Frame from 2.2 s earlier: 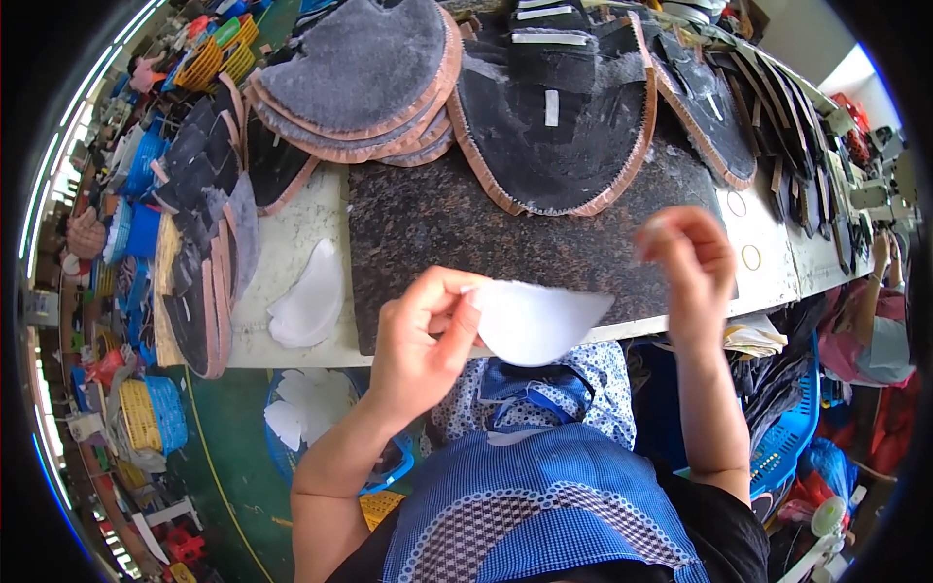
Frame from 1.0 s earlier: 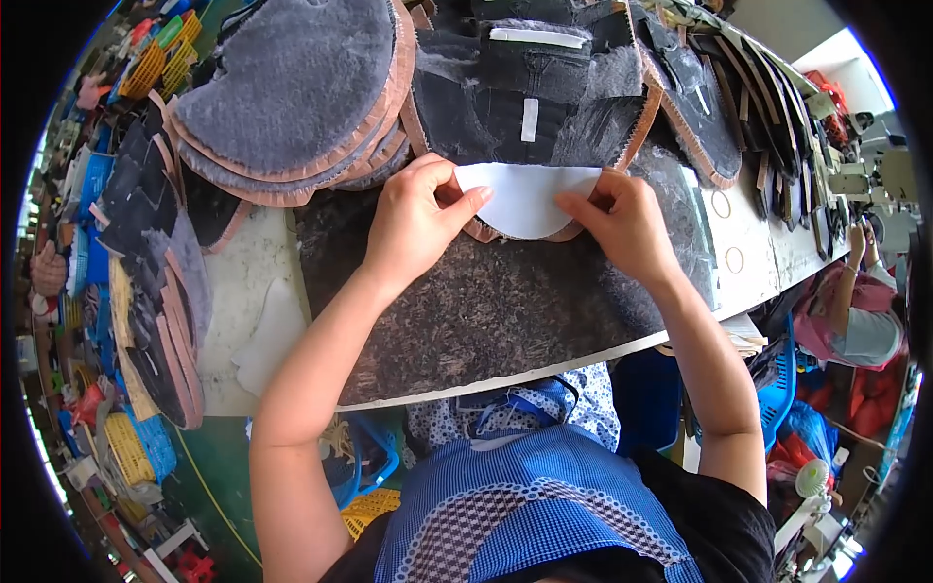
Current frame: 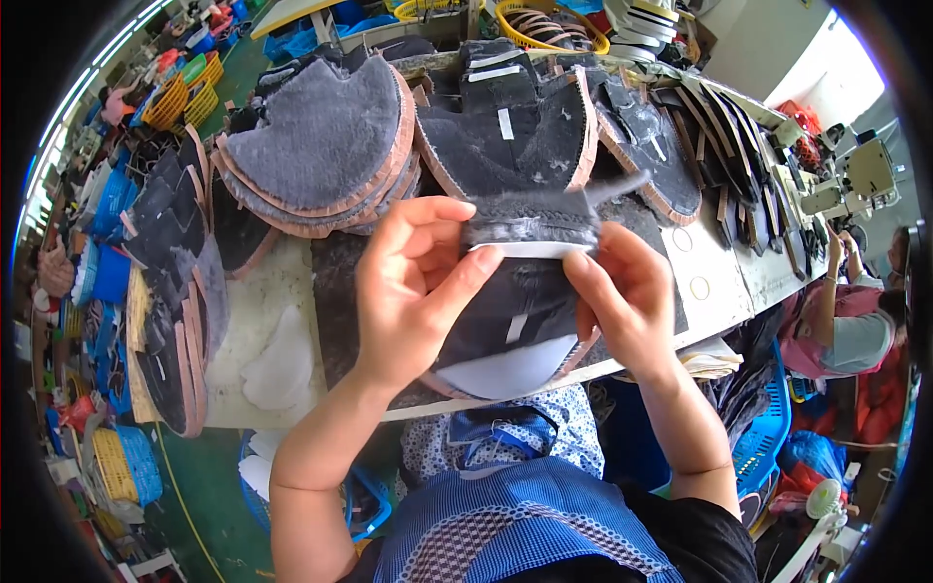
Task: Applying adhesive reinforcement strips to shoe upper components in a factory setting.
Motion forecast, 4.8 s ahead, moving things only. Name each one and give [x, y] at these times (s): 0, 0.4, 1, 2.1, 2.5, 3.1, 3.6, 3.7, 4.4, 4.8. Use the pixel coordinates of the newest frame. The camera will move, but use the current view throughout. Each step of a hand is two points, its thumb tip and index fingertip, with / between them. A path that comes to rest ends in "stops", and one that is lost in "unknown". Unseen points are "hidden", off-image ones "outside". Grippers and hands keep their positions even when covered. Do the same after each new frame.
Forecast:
white crescent reinforcement piece: [507, 370] [490, 434] [505, 405] hidden hidden hidden hidden hidden hidden hidden
black shoe upper with grey fur lining: [518, 303] [460, 357] [444, 350] [460, 372] [460, 370] [318, 120] [330, 151] stops
white crescent reinforcement piece: [280, 364] [280, 364] [280, 364] [280, 364] [280, 364] [280, 364] [287, 372] [297, 373] [519, 219] [516, 193]
left hand: [489, 257]/[456, 209] [409, 281]/[402, 245] [399, 318]/[388, 287] [408, 318]/[421, 300] [414, 323]/[435, 295] [265, 347]/[252, 327] [266, 376]/[257, 377] [274, 380]/[267, 380] [478, 224]/[466, 236] [490, 181]/[472, 173]
right hand: [574, 262]/[561, 260] [469, 251]/[447, 250] [455, 282]/[444, 257] [533, 360]/[542, 374] [562, 370]/[586, 374] [406, 105]/[410, 109] [409, 376]/[383, 354] [397, 387]/[382, 356] [565, 212]/[566, 220] [552, 190]/[573, 199]

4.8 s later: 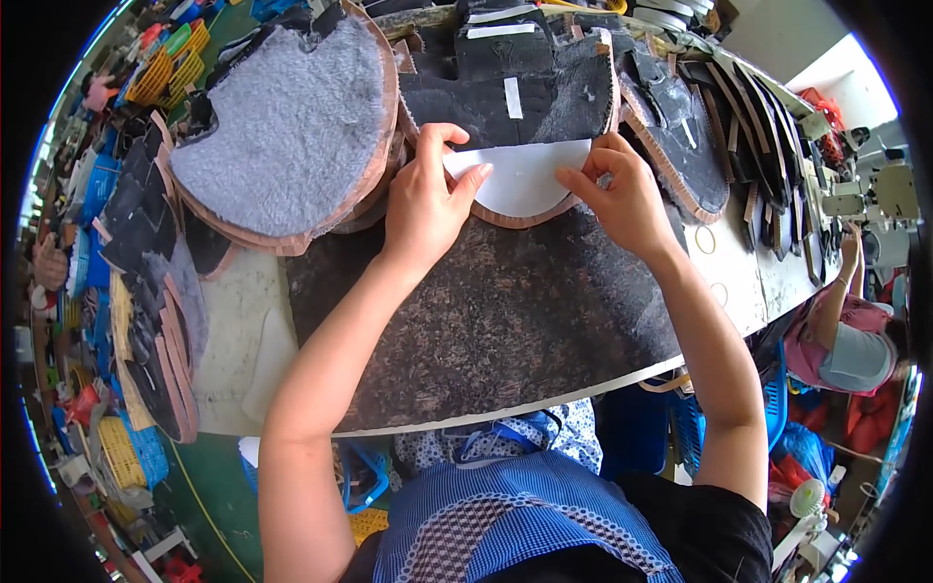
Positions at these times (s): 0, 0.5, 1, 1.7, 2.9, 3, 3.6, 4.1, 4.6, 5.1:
white crescent reinforcement piece: [519, 178] [530, 176] [564, 308] [530, 396] hidden hidden hidden hidden hidden hidden
black shoe upper with grey fur lining: [513, 114] [526, 116] [568, 242] [497, 351] [504, 379] [503, 380] [513, 379] [308, 126] [307, 76] [270, 110]
black shoe upper with grey fur lining: hidden hidden [492, 120] [492, 120] [492, 120] [492, 120] [492, 120] [492, 120] [521, 88] [558, 213]
left hand: [487, 164]/[465, 154] [498, 92]/[456, 35] [554, 166]/[514, 102] [468, 282]/[456, 230] [426, 287]/[430, 289] [425, 288]/[429, 290] [485, 359]/[483, 289] [267, 227]/[223, 151] [301, 117]/[294, 80] [187, 294]/[164, 264]
right hand: [562, 176]/[586, 186] [552, 49]/[561, 43] [617, 145]/[609, 140] [526, 268]/[517, 255] [587, 392]/[577, 407] [583, 394]/[573, 410] [574, 419]/[569, 403] [370, 111]/[388, 132] [544, 43]/[560, 8] [644, 210]/[623, 172]

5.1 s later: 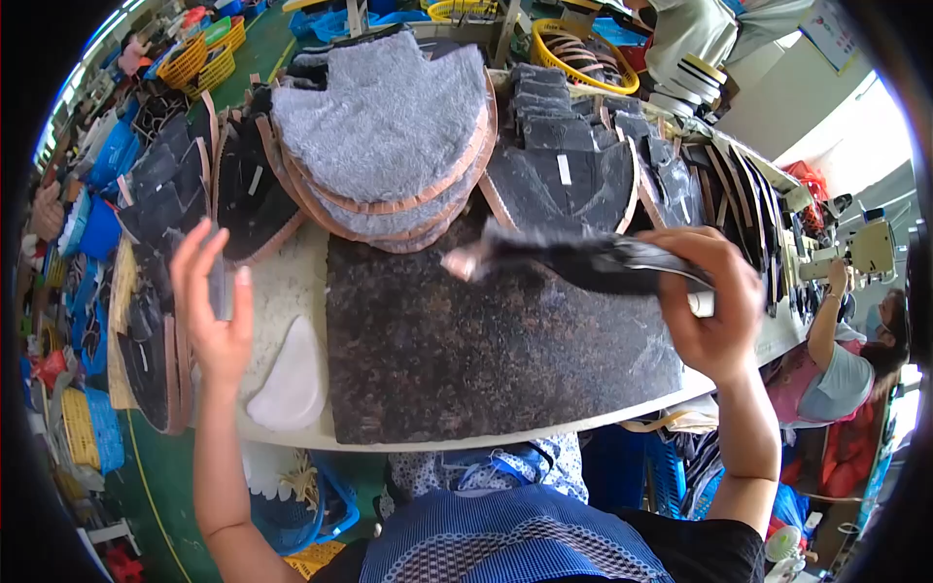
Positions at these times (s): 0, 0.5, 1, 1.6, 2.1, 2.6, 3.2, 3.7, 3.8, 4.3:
white crescent reinforcement piece: [292, 379] [292, 379] [283, 392] [277, 394] [336, 257] [536, 443] [532, 383] [526, 409] [525, 411] [547, 432]
black shoe upper with grey fur lining: [598, 262] [511, 324] [511, 324] [511, 324] [511, 324] [511, 324] [511, 324] [524, 357] [525, 360] [527, 377]
left hand: [231, 272]/[216, 234] [253, 390]/[234, 362] [308, 409]/[249, 397] [309, 407]/[241, 401] [322, 424]/[277, 395] [492, 454]/[483, 441] [488, 377]/[494, 353] [495, 274]/[470, 232] [493, 275]/[468, 234] [483, 305]/[482, 285]
right hand: [664, 264]/[657, 235] [388, 360]/[375, 351] [322, 395]/[317, 375] [306, 393]/[315, 379] [380, 241]/[379, 249] [589, 432]/[590, 447] [567, 389]/[579, 381] [565, 274]/[563, 272] [564, 273]/[561, 278] [540, 299]/[551, 299]

